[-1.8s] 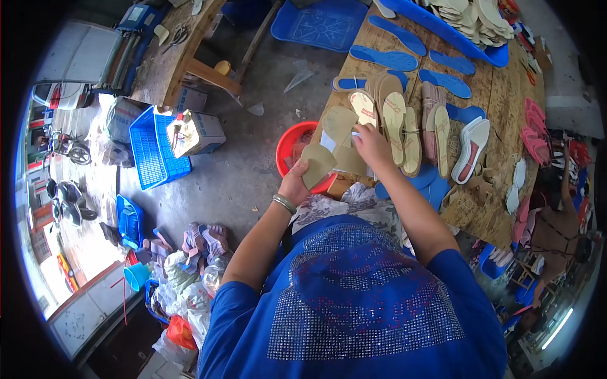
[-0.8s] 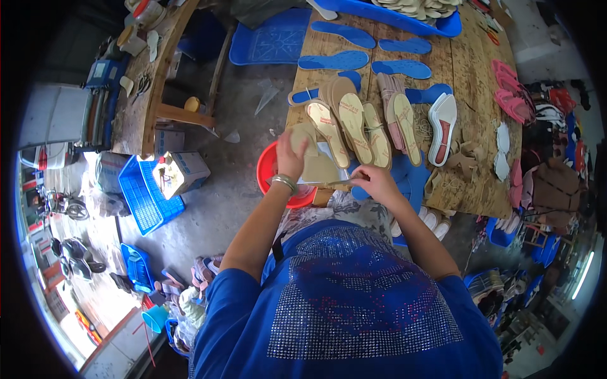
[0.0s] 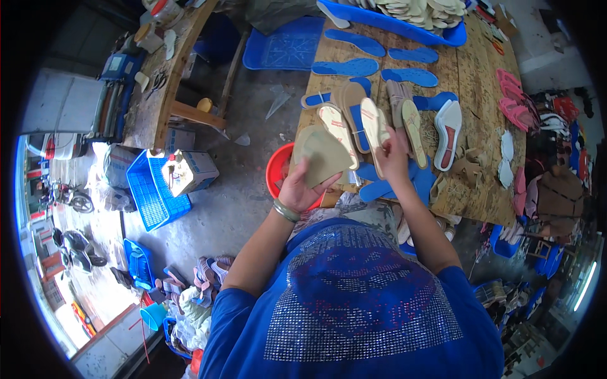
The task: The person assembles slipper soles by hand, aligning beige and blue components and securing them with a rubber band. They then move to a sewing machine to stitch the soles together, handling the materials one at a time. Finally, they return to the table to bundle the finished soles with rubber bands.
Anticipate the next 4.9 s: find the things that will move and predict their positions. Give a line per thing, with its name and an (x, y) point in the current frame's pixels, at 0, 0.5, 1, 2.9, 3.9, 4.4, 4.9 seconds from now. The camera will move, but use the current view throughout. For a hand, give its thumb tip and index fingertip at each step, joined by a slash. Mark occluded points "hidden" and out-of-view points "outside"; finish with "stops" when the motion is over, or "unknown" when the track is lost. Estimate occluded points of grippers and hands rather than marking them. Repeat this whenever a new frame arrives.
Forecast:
olive-beige forefoot pad: (324, 155) (323, 156) (314, 170) (307, 145) (297, 137) (299, 134) (321, 99)
cream printed insole with tan and blue back: (374, 133) (354, 189) (346, 197) (352, 191) (330, 186) (334, 184) (348, 160)
left hand: (307, 159)/(321, 145) (304, 145)/(345, 136) (297, 158)/(340, 147) (274, 132)/(314, 116) (306, 150)/(326, 140) (314, 150)/(326, 139) (301, 136)/(347, 126)
right hand: (377, 148)/(386, 129) (379, 214)/(376, 189) (369, 216)/(366, 192) (360, 191)/(356, 182) (342, 182)/(341, 177) (343, 172)/(339, 165) (361, 136)/(344, 132)

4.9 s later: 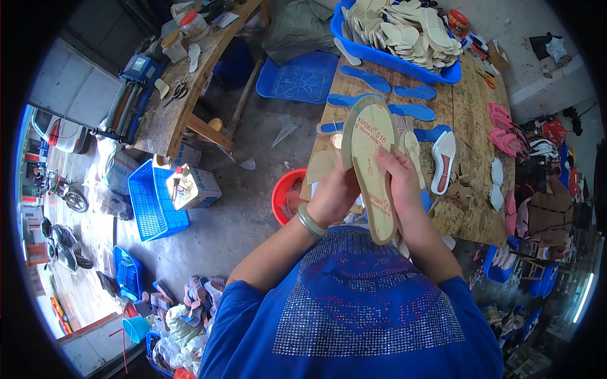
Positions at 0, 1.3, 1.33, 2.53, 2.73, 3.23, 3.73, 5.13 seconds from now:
olive-beige forefoot pad: (353, 118) (343, 139) (338, 139) (321, 131) (319, 130) (326, 130) hidden hidden
cream printed insole with tan and blue back: (374, 166) (360, 175) (358, 175) (349, 174) (343, 167) (350, 175) (337, 166) (349, 159)
cream printed insole with olive rim: (413, 152) (413, 152) (413, 152) (413, 152) (413, 152) (413, 152) (413, 152) (377, 180)
left hand: (336, 146)/(369, 143) (354, 176)/(364, 170) (354, 176)/(364, 168) (341, 160)/(349, 150) (343, 158)/(348, 149) (345, 157)/(350, 150) (337, 157)/(347, 159) (367, 173)/(372, 165)
right hand: (383, 148)/(369, 146) (368, 181)/(373, 176) (373, 179)/(376, 172) (371, 157)/(373, 153) (363, 165)/(364, 154) (358, 154)/(362, 136) (389, 155)/(399, 143) (391, 167)/(386, 163)

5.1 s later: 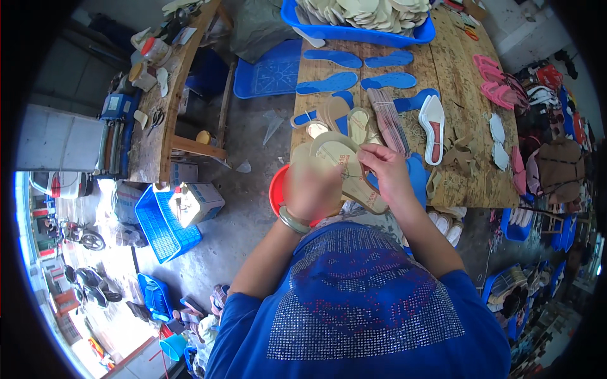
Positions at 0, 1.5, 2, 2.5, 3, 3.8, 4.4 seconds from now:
cream printed insole with olive rim: (349, 171) (334, 175) (337, 174) (330, 162) (308, 169) (315, 215) (285, 186)
pale printed insole with tan and blue back: (318, 130) (318, 130) (318, 130) (318, 130) (318, 130) (318, 130) (322, 145)
left hand: (335, 166)/(340, 155) (329, 166)/(334, 156) (316, 152)/(328, 148) (299, 154)/(330, 143) (284, 158)/(307, 151) (315, 204)/(316, 204) (283, 187)/(292, 191)
right hand: (362, 154)/(357, 148) (352, 174)/(352, 155) (333, 168)/(334, 161) (329, 153)/(322, 148) (307, 159)/(304, 156) (322, 199)/(317, 193) (342, 164)/(342, 156)

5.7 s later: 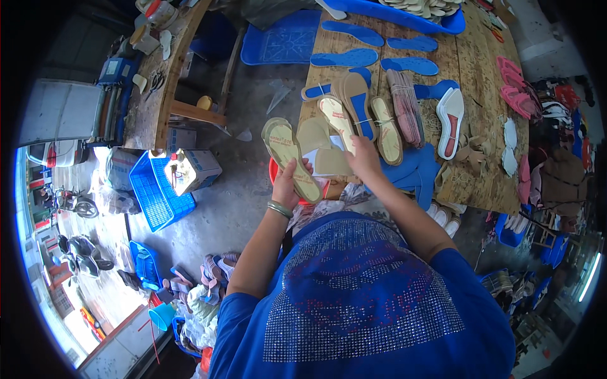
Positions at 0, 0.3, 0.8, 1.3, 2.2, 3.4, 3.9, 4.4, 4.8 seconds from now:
cream printed insole with olive rim: (290, 159) (287, 169) (287, 169) (289, 163) (286, 168) (311, 187) (365, 226) (448, 309) (457, 315)
pale printed insole with tan and blue back: (338, 121) (334, 126) (329, 127) (352, 107) (356, 113) (405, 224) (422, 269) (448, 330) (455, 341)
left hand: (292, 159)/(299, 157) (289, 168)/(298, 172) (290, 169)/(298, 171) (292, 163)/(299, 164) (290, 168)/(296, 172) (293, 191)/(319, 199) (347, 227)/(365, 240) (437, 316)/(442, 308) (446, 320)/(449, 314)
right hand: (344, 153)/(350, 139) (351, 148)/(355, 132) (351, 147)/(353, 137) (363, 138)/(370, 120) (361, 144)/(374, 122) (419, 235)/(394, 217) (417, 277)/(407, 259) (435, 328)/(437, 320) (439, 336)/(444, 330)

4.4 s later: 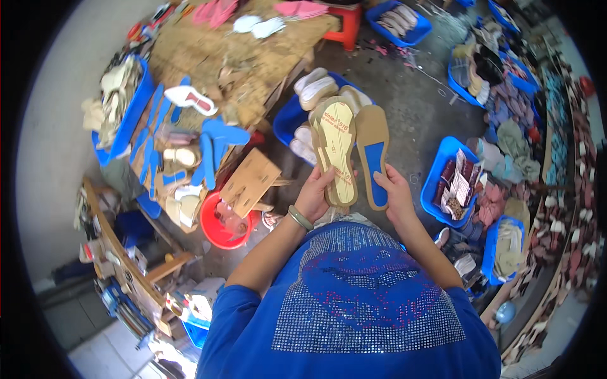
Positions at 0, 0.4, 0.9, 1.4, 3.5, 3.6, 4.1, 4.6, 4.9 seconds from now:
cream printed insole with olive rim: (339, 147) (376, 131) (363, 107) (327, 108) (150, 191) (159, 202) (149, 196) (146, 222) (148, 222)
pale printed insole with tan and blue back: (374, 153) (414, 143) (399, 112) (374, 108) (179, 163) (178, 163) (171, 174) (157, 186) (157, 189)
left hand: (331, 167)/(338, 154) (370, 151)/(371, 142) (356, 128)/(357, 120) (326, 133)/(329, 116) (171, 218)/(164, 201) (174, 218)/(160, 202) (173, 217)/(149, 210) (151, 233)/(153, 213) (156, 235)/(156, 219)
right hand: (377, 171)/(373, 162) (407, 166)/(405, 155) (392, 139)/(389, 127) (372, 132)/(364, 118) (189, 170)/(168, 174) (188, 169)/(167, 174) (181, 190)/(168, 177) (169, 221)/(165, 201) (170, 227)/(166, 205)

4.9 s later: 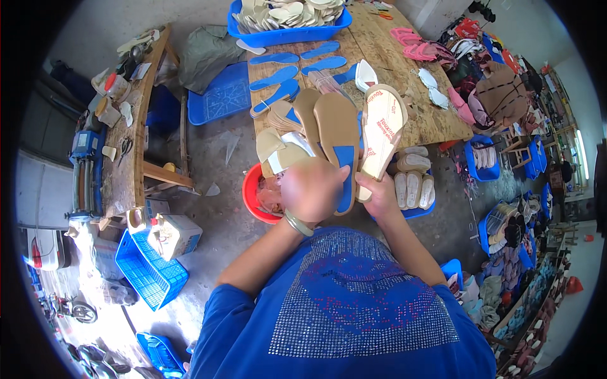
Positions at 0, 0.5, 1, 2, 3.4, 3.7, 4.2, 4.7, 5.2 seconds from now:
cream printed insole with tan and blue back: (310, 118) (280, 144) (237, 174) (242, 183) (245, 251) (244, 252) (241, 242) hidden hidden
cream printed insole with olive rim: (340, 147) (315, 152) (266, 182) (269, 191) (268, 239) (268, 240) (266, 233) (265, 188) (386, 163)
pale printed insole with tan and blue back: (381, 137) (375, 141) (389, 156) (356, 147) (297, 114) (295, 116) (296, 115) (321, 176) (409, 208)
tied bundle of tan and blue insoles: (283, 116) (283, 116) (283, 116) (283, 116) (287, 123) (287, 125) (286, 123) (294, 121) (294, 121)
left hand: (346, 168)/(349, 153) (317, 165)/(327, 152) (273, 186)/(282, 182) (275, 194)/(282, 192) (275, 238)/(283, 234) (275, 240)/(283, 234) (274, 233)/(280, 230) (282, 189)/(288, 185) (406, 189)/(403, 176)
right hand: (358, 175)/(357, 152) (391, 161)/(359, 151) (401, 167)/(380, 161) (352, 162)/(357, 153) (308, 132)/(313, 118) (307, 134)/(312, 120) (306, 132)/(311, 119) (334, 198)/(326, 195) (415, 229)/(407, 218)

